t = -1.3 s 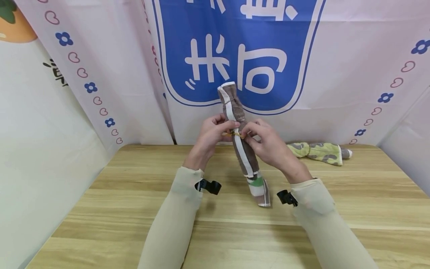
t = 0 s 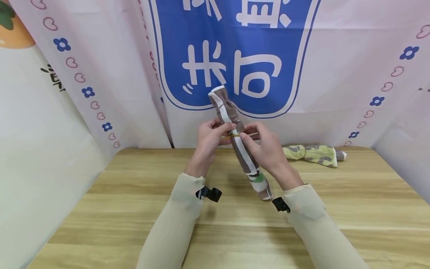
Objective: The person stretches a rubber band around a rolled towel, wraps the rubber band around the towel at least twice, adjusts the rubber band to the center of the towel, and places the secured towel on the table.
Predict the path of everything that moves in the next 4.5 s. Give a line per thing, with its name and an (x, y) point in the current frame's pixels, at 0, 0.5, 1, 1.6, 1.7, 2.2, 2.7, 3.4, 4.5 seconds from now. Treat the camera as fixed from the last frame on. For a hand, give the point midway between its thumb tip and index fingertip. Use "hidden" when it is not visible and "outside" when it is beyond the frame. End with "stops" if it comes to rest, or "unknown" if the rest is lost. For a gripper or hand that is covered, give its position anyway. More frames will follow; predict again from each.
brown and white rolled towel: (241, 144) (236, 135) (241, 139) (244, 151) (245, 152) (249, 156) (268, 156) (297, 162) (306, 165)
yellow rubber band: (236, 134) (232, 129) (238, 137) (242, 150) (243, 152) (248, 156) (267, 156) (297, 162) (307, 165)
left hand: (226, 123) (219, 118) (213, 128) (214, 144) (215, 150) (219, 158) (236, 158) (259, 164) (266, 164)
right hand: (236, 132) (236, 142) (245, 146) (253, 153) (254, 154) (261, 158) (285, 158) (314, 164) (323, 166)

